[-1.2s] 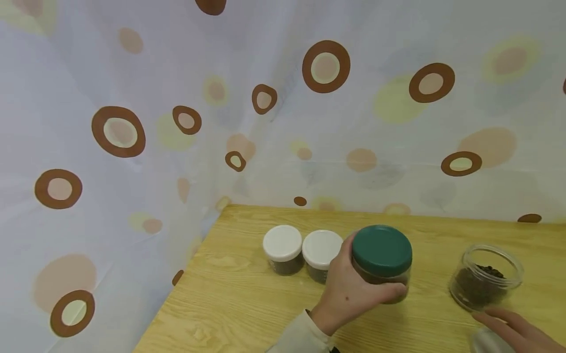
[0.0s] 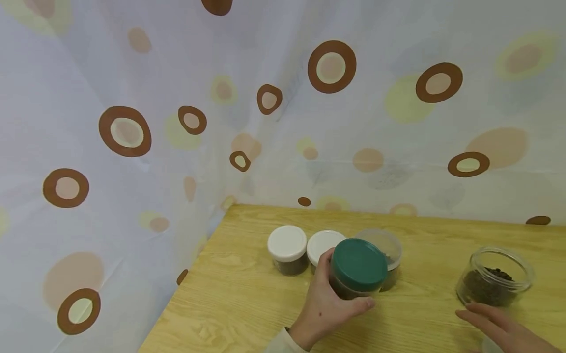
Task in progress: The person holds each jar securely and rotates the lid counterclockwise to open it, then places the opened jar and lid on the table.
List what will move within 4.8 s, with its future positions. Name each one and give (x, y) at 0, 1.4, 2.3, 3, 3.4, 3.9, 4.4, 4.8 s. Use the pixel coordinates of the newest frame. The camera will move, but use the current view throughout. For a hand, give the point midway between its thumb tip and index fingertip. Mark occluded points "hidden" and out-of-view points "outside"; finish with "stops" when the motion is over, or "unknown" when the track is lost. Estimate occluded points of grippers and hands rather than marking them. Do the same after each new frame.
small glass jar of dark beans: (356, 279) (354, 296) (370, 307) (386, 315) (383, 315) stops
green lid: (359, 264) (368, 290) (389, 305) (407, 314) (406, 314) (406, 311) (407, 314) (405, 316)
left hand: (362, 265) (366, 287) (382, 300) (394, 306) stops
right hand: (458, 322) (442, 313) (407, 296) (395, 299) (396, 300) (395, 299) (397, 303) (395, 308)

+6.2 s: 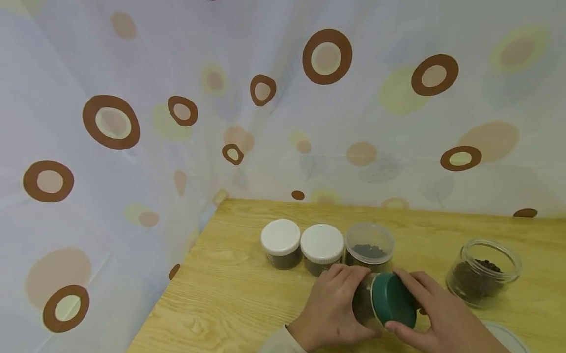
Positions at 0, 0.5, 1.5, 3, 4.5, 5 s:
small glass jar of dark beans: (371, 301) (371, 308) (377, 304) (376, 306) (381, 307) (376, 308)
green lid: (394, 301) (395, 309) (402, 303) (401, 305) (408, 307) (403, 310)
left hand: (381, 294) (381, 300) (388, 299) (386, 301) (391, 302) (385, 302)
right hand: (390, 290) (386, 304) (395, 286) (401, 291) (406, 291) (394, 299)

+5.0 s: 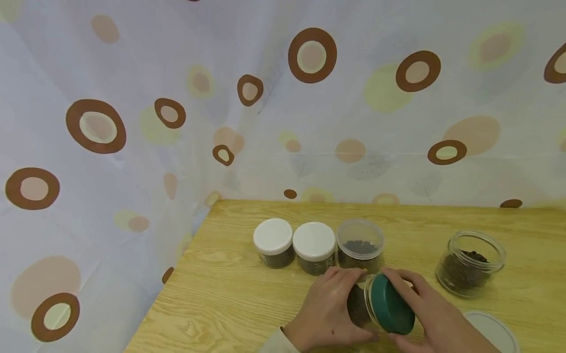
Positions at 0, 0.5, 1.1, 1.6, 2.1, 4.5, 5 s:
small glass jar of dark beans: (366, 303) (366, 303) (373, 300) (384, 285) (397, 271) (419, 262) (417, 260)
green lid: (393, 304) (393, 304) (408, 303) (436, 309) (473, 326) (485, 345) (485, 349)
left hand: (376, 296) (377, 296) (381, 296) (387, 281) (401, 268) (421, 263) (418, 265)
right hand: (384, 294) (386, 297) (400, 297) (427, 301) (460, 311) (477, 331) (480, 335)

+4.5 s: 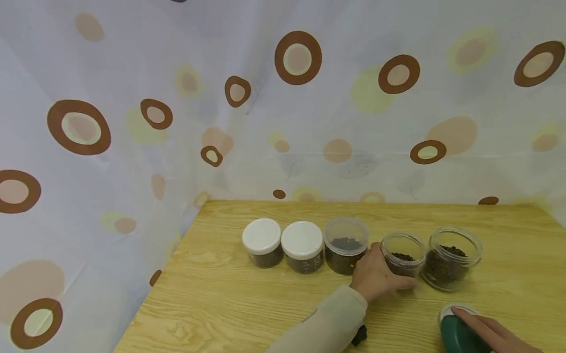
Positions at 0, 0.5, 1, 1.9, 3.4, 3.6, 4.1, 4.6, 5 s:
green lid: (463, 335) (464, 339) (450, 332) (427, 321) (402, 315) stops
left hand: (404, 259) (402, 260) (391, 271) (373, 294) (359, 310) (359, 307) (359, 296) (367, 245) (364, 233)

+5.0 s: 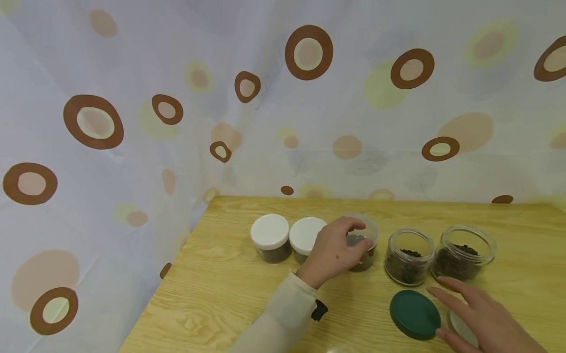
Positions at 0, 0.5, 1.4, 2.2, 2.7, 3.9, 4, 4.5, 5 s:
clear plastic jar with translucent lid: (356, 241) (356, 241) (357, 241) (361, 235) (361, 241) (342, 245) (343, 246) (349, 253) (351, 267)
left hand: (373, 230) (367, 227) (364, 231) (369, 228) (368, 240) (343, 240) (344, 240) (354, 251) (354, 262)
right hand: (428, 305) (431, 301) (436, 304) (439, 303) (439, 302) (432, 303) (432, 303) (428, 301) (414, 297)

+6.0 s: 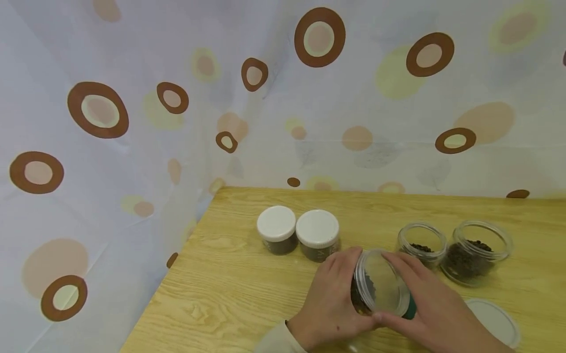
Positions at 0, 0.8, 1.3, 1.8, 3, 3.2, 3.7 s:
right hand: (381, 276) (383, 283) (380, 284) (381, 291) (383, 278) (379, 284) (381, 283)

